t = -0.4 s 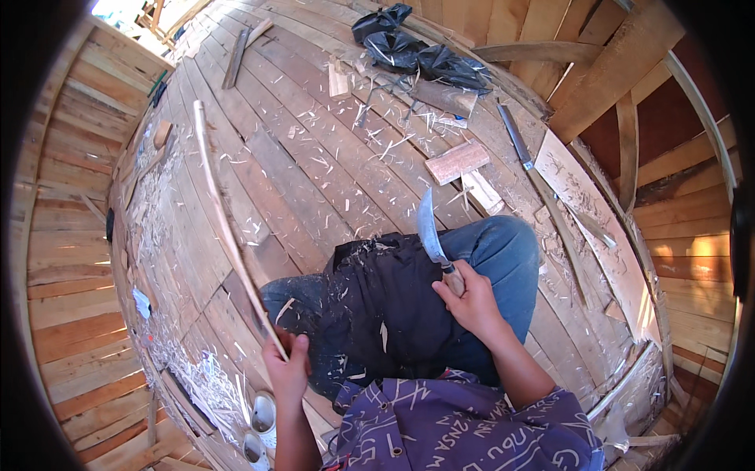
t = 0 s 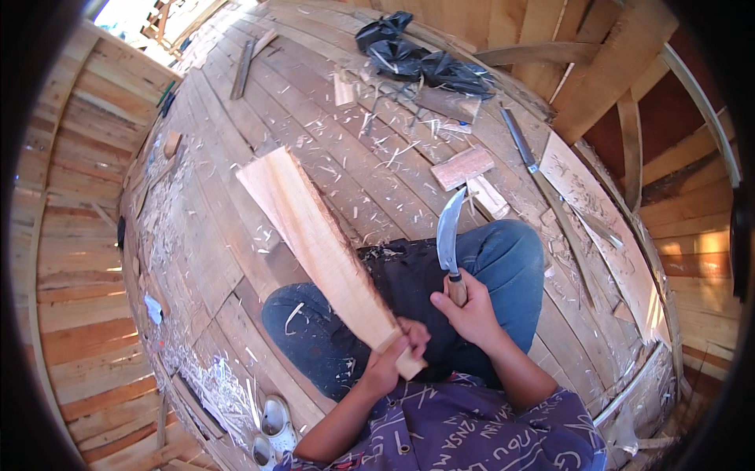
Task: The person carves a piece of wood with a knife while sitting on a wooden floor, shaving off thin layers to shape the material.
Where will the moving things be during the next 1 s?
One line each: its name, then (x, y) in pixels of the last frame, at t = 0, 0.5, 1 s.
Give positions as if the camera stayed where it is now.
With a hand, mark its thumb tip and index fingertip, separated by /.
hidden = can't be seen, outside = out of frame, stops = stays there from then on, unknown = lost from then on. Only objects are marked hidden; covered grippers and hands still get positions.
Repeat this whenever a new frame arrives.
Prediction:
flat wooden plank with bark edge: (326, 254) (314, 294) (348, 299)
curved knife with wooden handle: (448, 251) (451, 262) (481, 234)
left hand: (403, 338)/(413, 337) (411, 311)/(404, 277) (355, 383)/(342, 349)
right hand: (432, 297)/(446, 295) (428, 329)/(444, 309) (464, 305)/(480, 280)

